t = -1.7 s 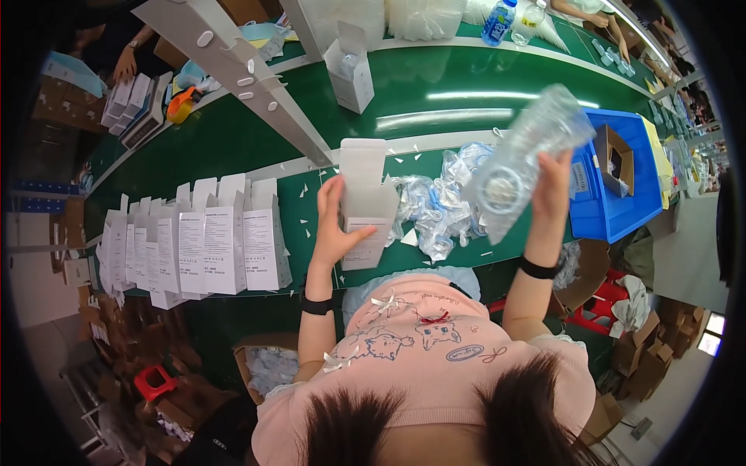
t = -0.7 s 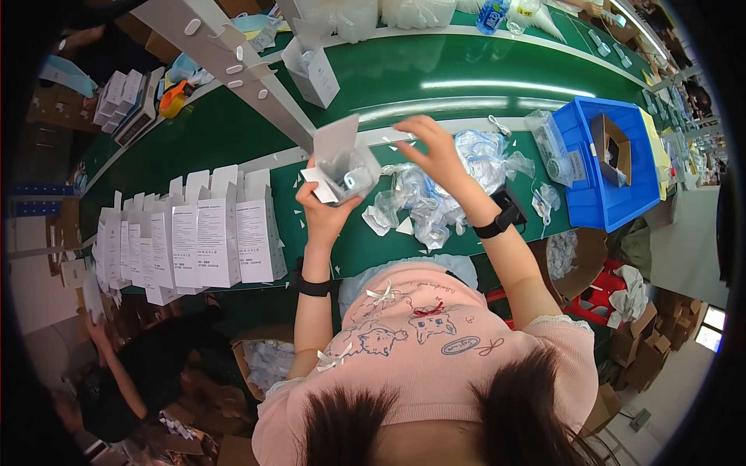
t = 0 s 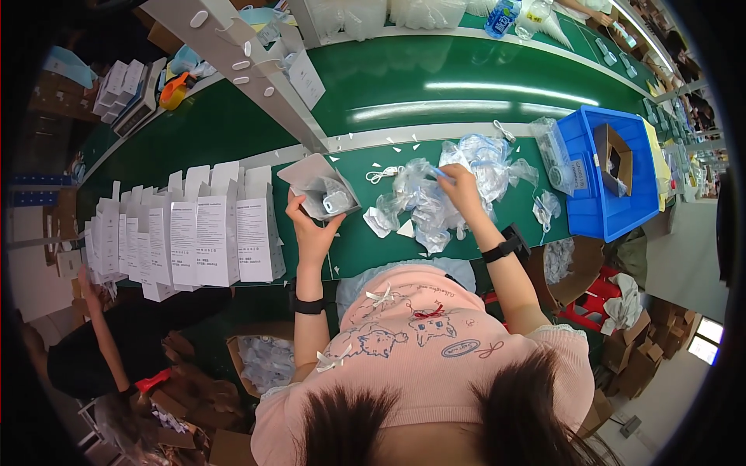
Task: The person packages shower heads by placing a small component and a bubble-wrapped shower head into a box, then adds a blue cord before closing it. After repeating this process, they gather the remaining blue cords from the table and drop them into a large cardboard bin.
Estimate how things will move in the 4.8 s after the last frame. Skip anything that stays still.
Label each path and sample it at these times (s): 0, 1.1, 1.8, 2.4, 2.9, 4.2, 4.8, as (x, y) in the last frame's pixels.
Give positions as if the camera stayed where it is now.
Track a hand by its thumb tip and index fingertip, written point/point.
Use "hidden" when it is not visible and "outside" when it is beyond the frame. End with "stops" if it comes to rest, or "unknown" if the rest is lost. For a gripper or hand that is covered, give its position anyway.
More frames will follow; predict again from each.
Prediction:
white product box: (318, 189) (313, 190) (393, 87) (215, 104) stops
white product box: (258, 233) (258, 233) (301, 220) (344, 228) (369, 182) (344, 184) (330, 219)
bubble-wrapped shower head: (551, 155) (551, 155) (551, 155) (565, 149) (552, 142) (360, 200) (350, 229)
bagged blue cord: (438, 176) (323, 198) hidden hidden hidden hidden hidden
left hand: (342, 215)/(302, 194) (311, 198)/(305, 197) (322, 252)/(304, 216) (352, 229)/(327, 196) (375, 205)/(349, 177) (368, 213)/(328, 206) (356, 237)/(319, 231)
right hand: (439, 177)/(440, 166) (341, 220)/(330, 205) (388, 116)/(413, 68) (534, 141)/(541, 132) (536, 141)/(552, 122) (381, 197)/(381, 167) (449, 156)/(456, 139)

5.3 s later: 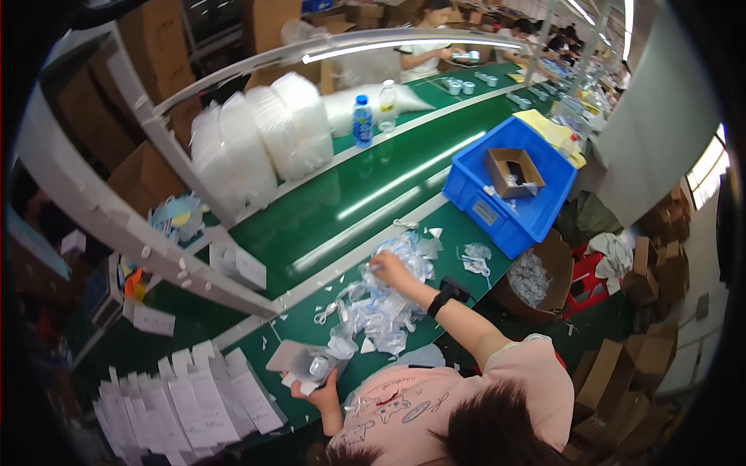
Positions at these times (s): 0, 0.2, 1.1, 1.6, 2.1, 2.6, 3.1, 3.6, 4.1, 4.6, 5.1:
white product box: (303, 366) (301, 362) (303, 364) (305, 361) (313, 342) (309, 327) (275, 214) (272, 228) stops
bagged blue cord: (373, 273) (381, 253) (313, 366) (320, 362) hidden hidden hidden hidden hidden hidden hidden
coiled white cable: (325, 313) (325, 313) (325, 313) (325, 313) (325, 313) (325, 313) (325, 313) (325, 313) (313, 320) (365, 311) hidden
coiled white cable: (406, 224) (406, 224) (406, 224) (406, 224) (406, 224) (406, 224) (406, 224) (406, 224) (406, 224) (410, 209) (506, 224)
left hand: (333, 371)/(296, 380) (334, 371)/(292, 372) (307, 360)/(301, 365) (304, 357)/(298, 361) (299, 339)/(293, 338) (333, 346)/(329, 334) (319, 370)/(303, 355) (328, 330)/(315, 314) (312, 321)/(309, 321) (361, 307)/(351, 303) (474, 268)/(466, 246)
right hand: (372, 272)/(371, 265) (374, 254)/(378, 245) (341, 380)/(330, 372) (344, 367)/(319, 348) (343, 359)/(318, 319) (341, 346)/(326, 307) (280, 216)/(300, 184) (346, 258)/(345, 236) (442, 251)/(440, 241) (413, 215)/(414, 213) (515, 213)/(508, 214)

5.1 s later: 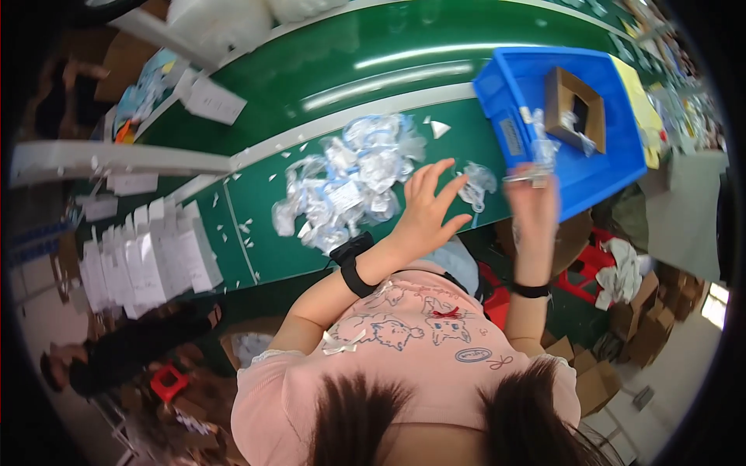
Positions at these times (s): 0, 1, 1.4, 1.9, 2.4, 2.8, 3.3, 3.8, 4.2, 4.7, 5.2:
pile of bagged blue cords: (350, 181) (350, 181) (350, 181) (350, 181) (350, 181) (350, 181) (350, 181) (350, 181) (350, 181) (364, 169) (453, 133)
bagged blue cord: hidden (327, 174) (495, 89) hidden hidden hidden hidden hidden hidden hidden hidden
small clear accessory bags: hidden (295, 219) (292, 220) (274, 216) (276, 213) (284, 206) (306, 202) (401, 208) (416, 212) (623, 165) (617, 173)
left hand: (450, 210)/(453, 179) (297, 225)/(287, 224) (290, 222)/(278, 212) (259, 220)/(259, 213) (256, 220)/(263, 209) (268, 216)/(272, 205) (290, 204)/(289, 192) (294, 195)/(299, 195) (397, 228)/(398, 187) (347, 215)/(320, 184) (436, 175)/(430, 135)
right hand: (546, 171)/(537, 166) (336, 164)/(323, 154) (488, 84)/(495, 79) (527, 127)/(528, 111) (333, 220)/(318, 210) (318, 220)/(314, 205) (324, 221)/(322, 216) (398, 206)/(396, 203) (425, 197)/(424, 197) (649, 176)/(639, 151) (634, 173)/(627, 162)

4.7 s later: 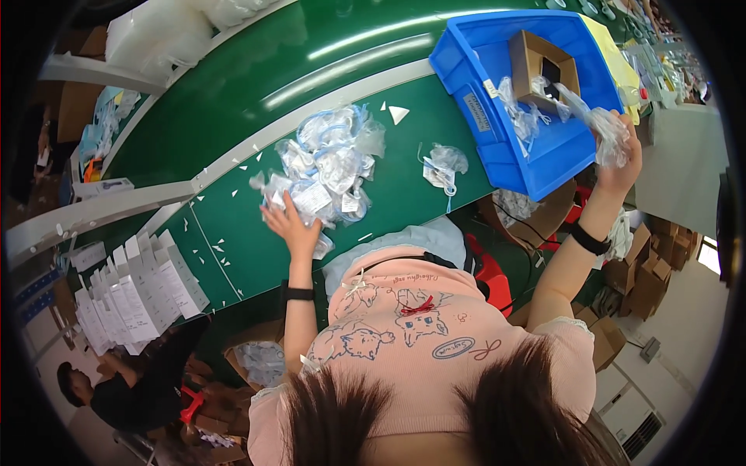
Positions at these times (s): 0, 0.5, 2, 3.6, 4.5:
pile of bagged blue cords: (326, 167) (415, 115) (410, 114) (422, 132) (418, 133)
small clear accessory bags: (606, 134) (600, 142) (529, 142) hidden hidden
left hand: (318, 216)/(283, 191) (402, 162)/(390, 121) (420, 182)/(419, 146) (378, 115)/(377, 104) (378, 119)/(376, 112)
right hand: (636, 145)/(623, 118) (619, 141)/(610, 129) (539, 163)/(543, 143) (458, 85)/(456, 63) (500, 144)/(494, 120)

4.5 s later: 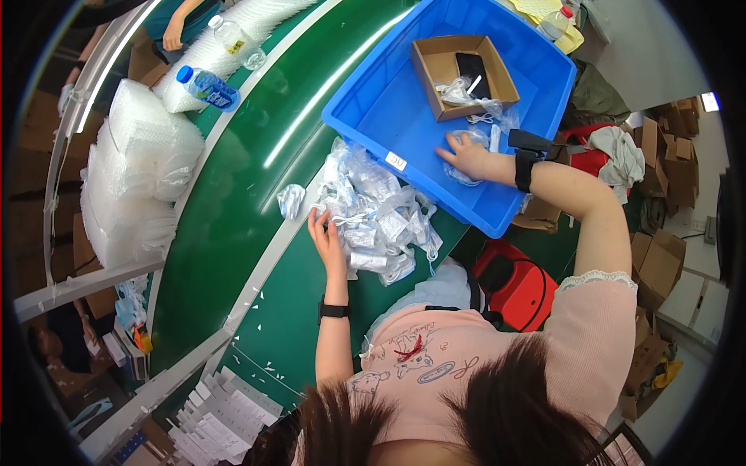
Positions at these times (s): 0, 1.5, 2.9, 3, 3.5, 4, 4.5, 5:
bunch of bagged blue cords: hidden (512, 176) (494, 152) (503, 156) (553, 159) (594, 162) (610, 157) (336, 222)
left hand: (331, 222)/(328, 214) (506, 165)/(492, 155) (493, 150)/(493, 154) (503, 154)/(502, 157) (560, 160)/(556, 160) (611, 171)/(596, 163) (633, 171)/(616, 149) (337, 258)/(331, 235)
right hand: (458, 168)/(439, 149) (536, 184)/(533, 189) (513, 152)/(510, 153) (520, 157)/(516, 157) (579, 168)/(574, 165) (628, 178)/(621, 166) (653, 171)/(641, 151) (405, 238)/(372, 186)

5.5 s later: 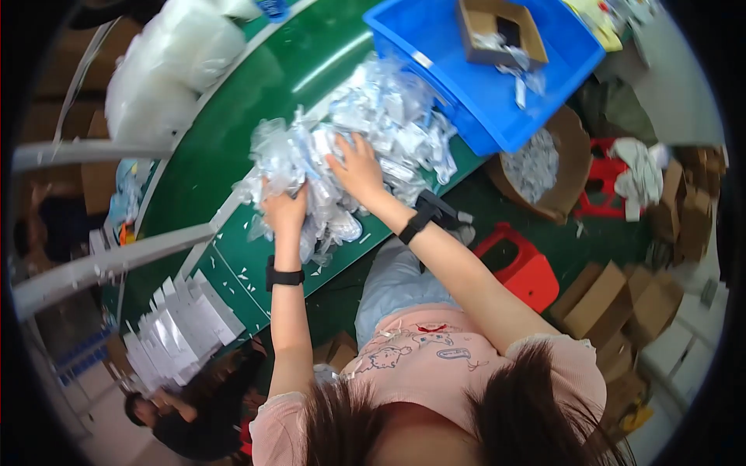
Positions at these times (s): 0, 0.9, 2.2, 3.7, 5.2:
white product box: hidden hidden hidden (222, 311) (262, 243)
pile of bagged blue cords: (396, 122) (396, 122) (396, 122) (353, 152) (324, 180)
bunch of bagged blue cords: (305, 181) hidden (291, 179) (309, 179) (277, 203)
small bagged accessory: hidden (476, 221) (492, 243) hidden hidden
left hand: (307, 184)/(277, 182) (418, 282)/(417, 253) (407, 257)/(402, 251) (310, 190)/(289, 179) (235, 286)/(214, 270)
right hand: (332, 156)/(345, 130) (457, 232)/(469, 222) (490, 253)/(499, 244) (474, 120)/(490, 96) (265, 294)/(238, 251)

